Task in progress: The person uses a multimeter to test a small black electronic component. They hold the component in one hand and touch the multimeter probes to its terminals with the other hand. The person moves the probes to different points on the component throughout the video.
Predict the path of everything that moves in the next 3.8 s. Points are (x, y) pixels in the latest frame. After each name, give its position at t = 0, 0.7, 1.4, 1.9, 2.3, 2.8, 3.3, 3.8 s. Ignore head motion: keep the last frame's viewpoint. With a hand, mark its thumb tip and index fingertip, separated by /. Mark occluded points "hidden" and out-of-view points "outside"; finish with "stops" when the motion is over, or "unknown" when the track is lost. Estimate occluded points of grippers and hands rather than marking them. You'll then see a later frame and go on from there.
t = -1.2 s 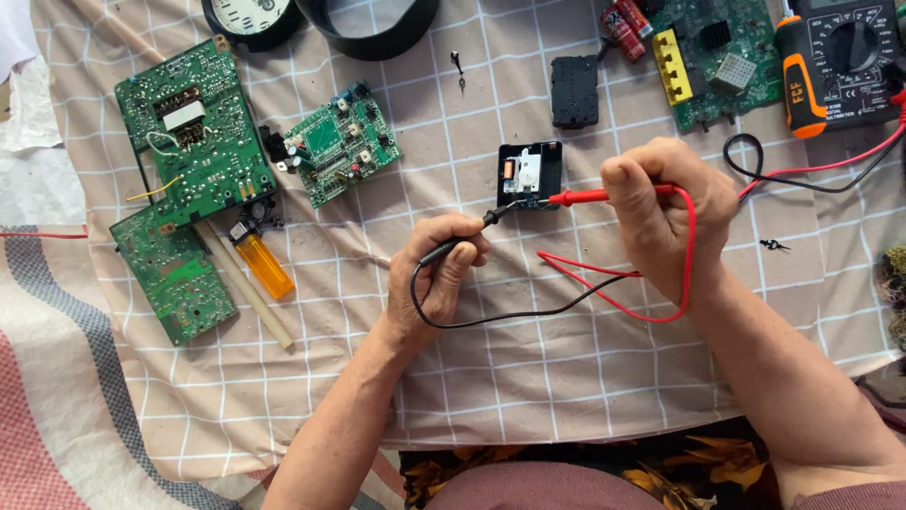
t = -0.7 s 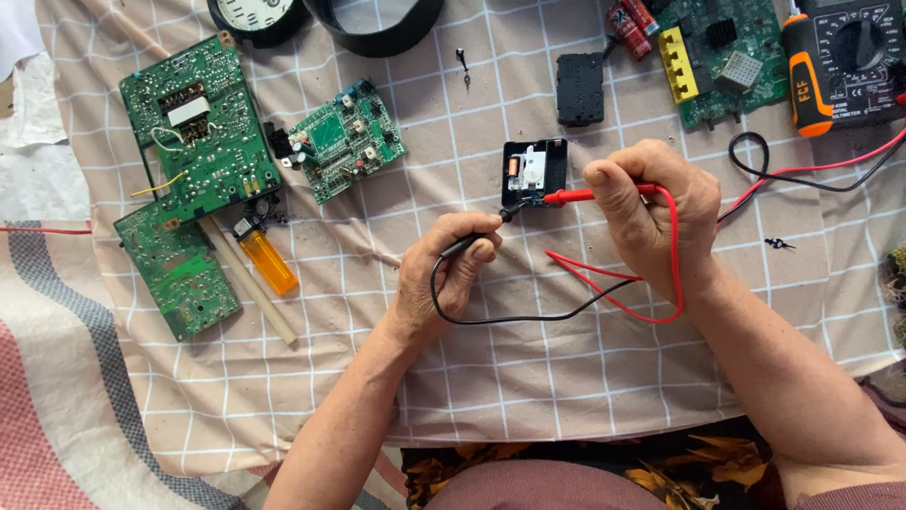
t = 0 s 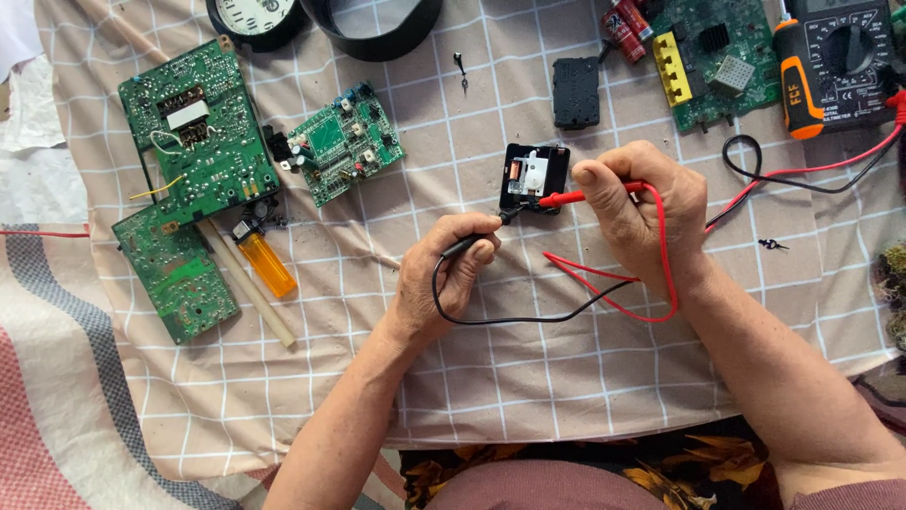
red multimeter probe: (587, 194) (593, 196) (559, 185) (513, 235) (493, 263) (524, 316) (568, 319) (561, 303)
black multimeter probe: (471, 238) (459, 233) (451, 242) (451, 259) (473, 261) (484, 300) (530, 309) (580, 319)
left hand: (487, 240)/(495, 224) (469, 240)/(475, 217) (460, 261)/(458, 228) (458, 265)/(449, 225) (469, 281)/(470, 236) (496, 297)/(506, 266) (542, 307)/(538, 274) (572, 326)/(564, 292)
right hand: (586, 159)/(593, 179) (602, 168)/(605, 189) (539, 219)/(549, 191) (517, 279)/(490, 252) (501, 313)/(475, 276) (531, 327)/(492, 303) (519, 352)/(536, 296) (578, 331)/(553, 288)

